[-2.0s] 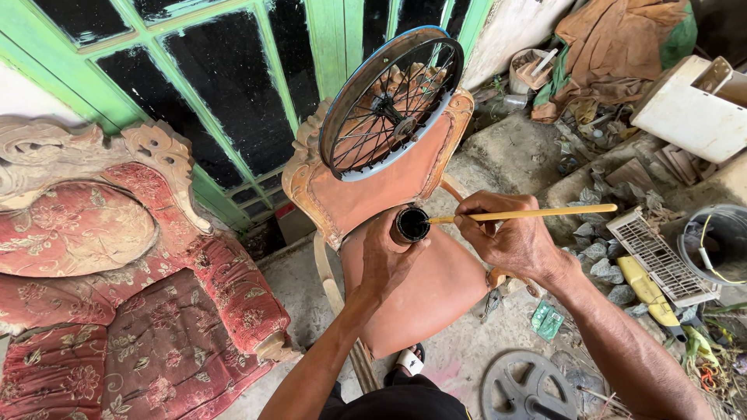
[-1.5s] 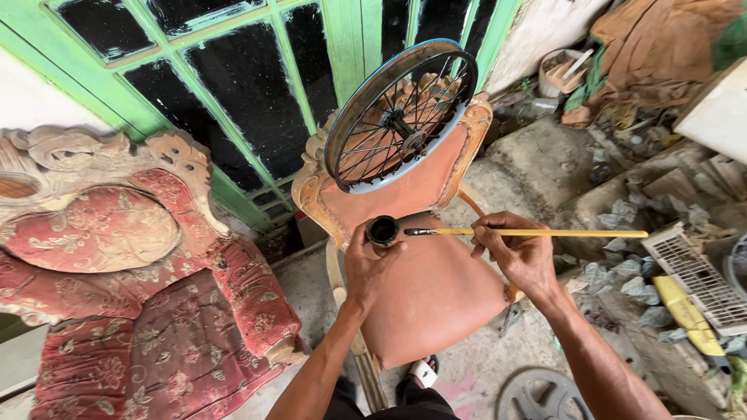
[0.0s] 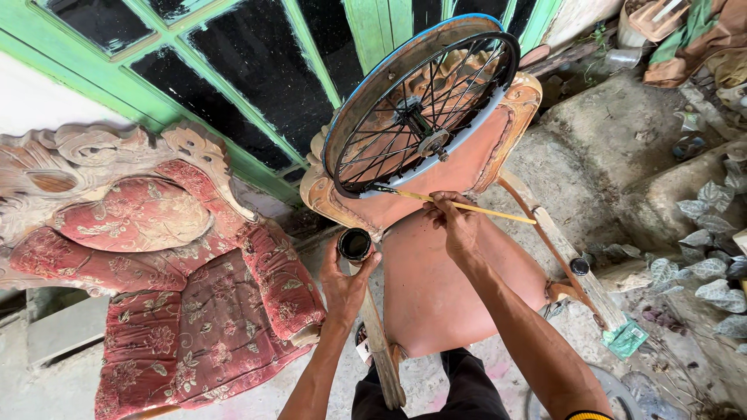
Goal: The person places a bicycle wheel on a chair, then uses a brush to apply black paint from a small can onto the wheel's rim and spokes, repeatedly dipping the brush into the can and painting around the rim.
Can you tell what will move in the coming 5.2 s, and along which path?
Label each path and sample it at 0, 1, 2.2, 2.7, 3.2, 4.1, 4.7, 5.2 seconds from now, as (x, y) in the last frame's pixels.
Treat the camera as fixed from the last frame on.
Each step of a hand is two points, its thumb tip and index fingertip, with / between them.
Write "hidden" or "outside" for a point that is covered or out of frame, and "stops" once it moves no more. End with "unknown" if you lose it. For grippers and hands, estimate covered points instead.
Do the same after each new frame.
small can of black paint: (355, 246) (358, 248) (361, 244) (363, 244) (363, 243) (366, 241) (378, 241) (402, 241)
long yellow-handled paintbrush: (455, 204) (456, 203) (457, 201) (466, 199) (463, 195) (455, 209) (528, 231) (484, 225)
left hand: (378, 255)/(356, 236) (380, 257)/(359, 238) (383, 255)/(362, 236) (384, 254)/(362, 234) (385, 253)/(364, 234) (386, 251)/(363, 229) (397, 253)/(373, 227) (420, 258)/(392, 225)
right hand: (439, 197)/(435, 198) (436, 192)/(431, 194) (436, 191)/(432, 190) (444, 187)/(443, 185) (437, 186)/(434, 185) (437, 195)/(433, 194) (479, 225)/(470, 218) (433, 237)/(431, 231)

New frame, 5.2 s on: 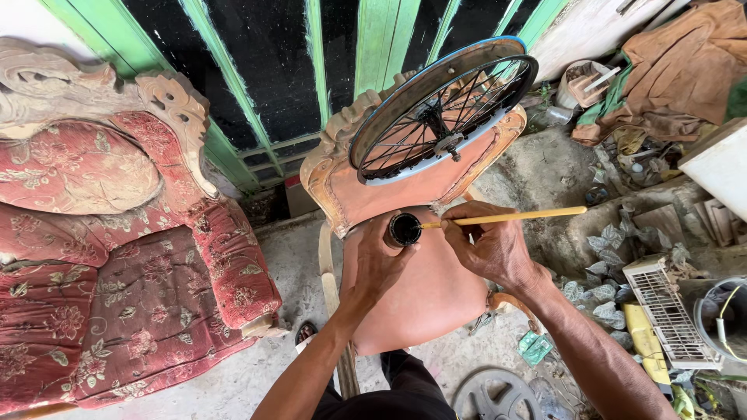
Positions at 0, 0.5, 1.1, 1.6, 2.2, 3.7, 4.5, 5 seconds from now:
small can of black paint: (403, 230) (407, 231) (389, 218) (370, 223) (368, 225) (370, 228) stops
long yellow-handled paintbrush: (500, 218) (501, 219) (525, 222) (488, 210) (471, 198) (472, 198) (476, 194) (479, 189)
left hand: (417, 247)/(395, 214) (422, 249)/(400, 215) (408, 232)/(387, 205) (390, 236)/(366, 212) (388, 238)/(365, 215) (389, 242)/(364, 217) (390, 243)/(368, 218) (394, 241)/(372, 216)
right hand: (450, 225)/(449, 219) (452, 226)/(452, 220) (472, 220)/(468, 215) (469, 197)/(465, 194) (450, 184)/(447, 183) (453, 184)/(450, 183) (456, 180)/(454, 178) (463, 176)/(459, 176)

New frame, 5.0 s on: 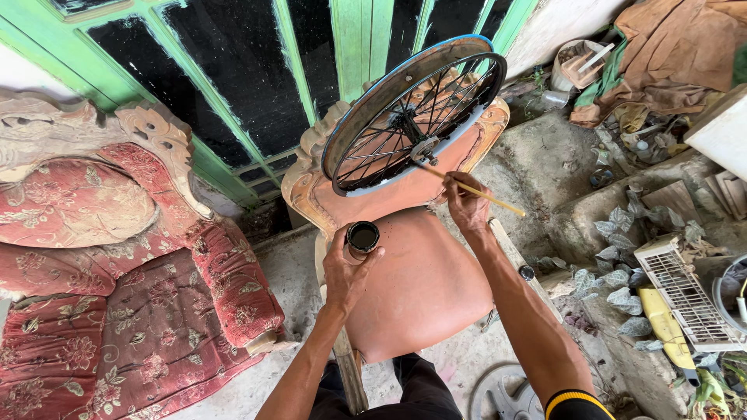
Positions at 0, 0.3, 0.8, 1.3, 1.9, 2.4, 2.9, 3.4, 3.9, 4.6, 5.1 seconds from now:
small can of black paint: (362, 239) (364, 239) (363, 239) (361, 239) (368, 241) (381, 244) (383, 239) (380, 220) (383, 219) (388, 220) (390, 219)
long yellow-handled paintbrush: (467, 188) (465, 186) (457, 195) (451, 203) (498, 232) (478, 234) (476, 232) (506, 226) (485, 186) (482, 182) (478, 180)
left hand: (381, 250)/(358, 227) (383, 250)/(359, 228) (382, 250)/(358, 228) (380, 251)/(357, 228) (386, 252)/(365, 228) (397, 259)/(375, 229) (399, 252)/(377, 223) (400, 233)/(378, 209) (403, 230)/(379, 207) (407, 232)/(385, 209) (408, 232)/(386, 209)
right hand: (450, 176)/(446, 176) (445, 176)/(441, 175) (440, 185)/(436, 182) (435, 188)/(431, 187) (454, 227)/(450, 224) (427, 237)/(426, 232) (427, 235)/(426, 228) (464, 217)/(458, 213) (462, 178)/(458, 172) (458, 173)/(455, 167) (458, 169)/(454, 166)

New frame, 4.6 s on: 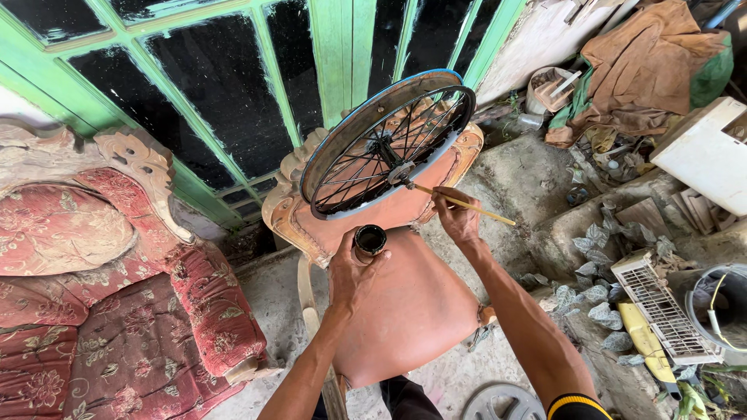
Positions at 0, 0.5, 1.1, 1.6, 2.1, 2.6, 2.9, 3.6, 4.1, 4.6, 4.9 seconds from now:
long yellow-handled paintbrush: (460, 203) (456, 201) (462, 196) (462, 194) (458, 196) (440, 207) (451, 207) (465, 195) (465, 191) (442, 218) (427, 228)
right hand: (437, 194)/(434, 189) (436, 191)/(432, 188) (444, 185)/(441, 180) (447, 183)/(445, 180) (441, 183)/(442, 178) (430, 190)/(430, 185) (438, 189)/(434, 189) (450, 183)/(449, 179) (449, 176)/(447, 174) (434, 202)/(432, 200) (414, 218)/(413, 212)

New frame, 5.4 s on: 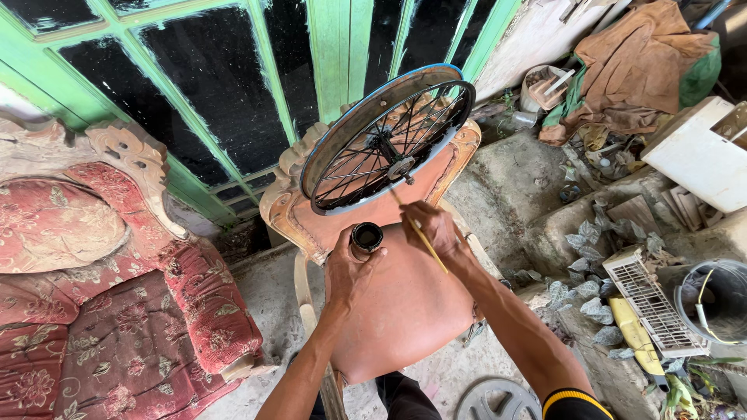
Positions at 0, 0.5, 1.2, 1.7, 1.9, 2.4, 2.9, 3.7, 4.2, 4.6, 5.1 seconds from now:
small can of black paint: (365, 239) (361, 241) (370, 241) (381, 243) (380, 244) (366, 237) (365, 233) (369, 236) stops
long yellow-handled paintbrush: (417, 229) (417, 231) (500, 220) (467, 227) (465, 227) (479, 242) (511, 207) (490, 177) (496, 178) stops
left hand: (385, 251)/(364, 229) (380, 252)/(358, 231) (389, 254)/(366, 230) (398, 255)/(380, 230) (397, 255)/(378, 230) (385, 247)/(364, 226) (386, 243)/(364, 222) (388, 246)/(367, 226) stops
right hand: (406, 211)/(401, 210) (403, 219)/(401, 213) (454, 219)/(449, 219) (422, 233)/(423, 230) (421, 233)/(423, 230) (438, 237)/(436, 231) (490, 186)/(486, 179) (471, 156)/(471, 148) (481, 155)/(477, 152) (481, 162)/(477, 157) (486, 160)/(483, 156)

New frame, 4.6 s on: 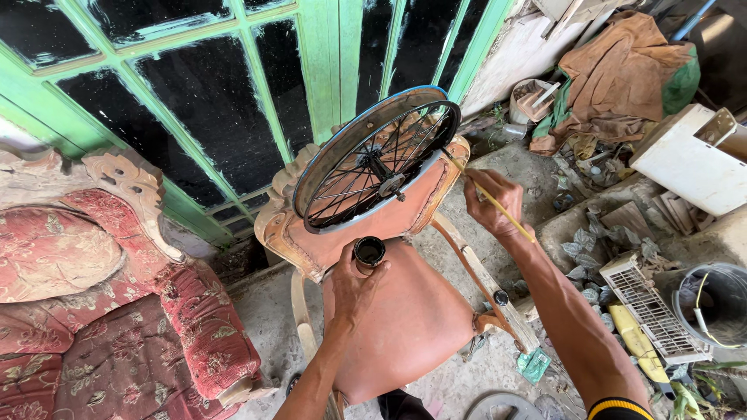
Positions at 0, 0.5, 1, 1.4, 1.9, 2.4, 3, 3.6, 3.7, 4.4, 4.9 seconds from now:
small can of black paint: (368, 253) (367, 253) (372, 253) (376, 251) (392, 260) (393, 262) (361, 267) (335, 282) stops
long yellow-handled paintbrush: (487, 195) (491, 191) (493, 191) (512, 205) (493, 248) (490, 256) (477, 274) (406, 246) stops
left hand: (388, 265)/(367, 245) (387, 266)/(363, 245) (392, 265)/(370, 245) (394, 264)/(372, 243) (408, 271)/(387, 245) (410, 274)/(388, 249) (382, 276)/(361, 258) (360, 286)/(332, 271) stops
right hand: (470, 177)/(467, 171) (475, 174)/(472, 170) (478, 176)/(474, 176) (485, 182)/(481, 180) (449, 247)/(442, 247) (446, 253)/(440, 252) (451, 270)/(443, 266) (384, 239)/(379, 236) (379, 236)/(373, 233) (379, 231)/(372, 228) (379, 230)/(373, 228)

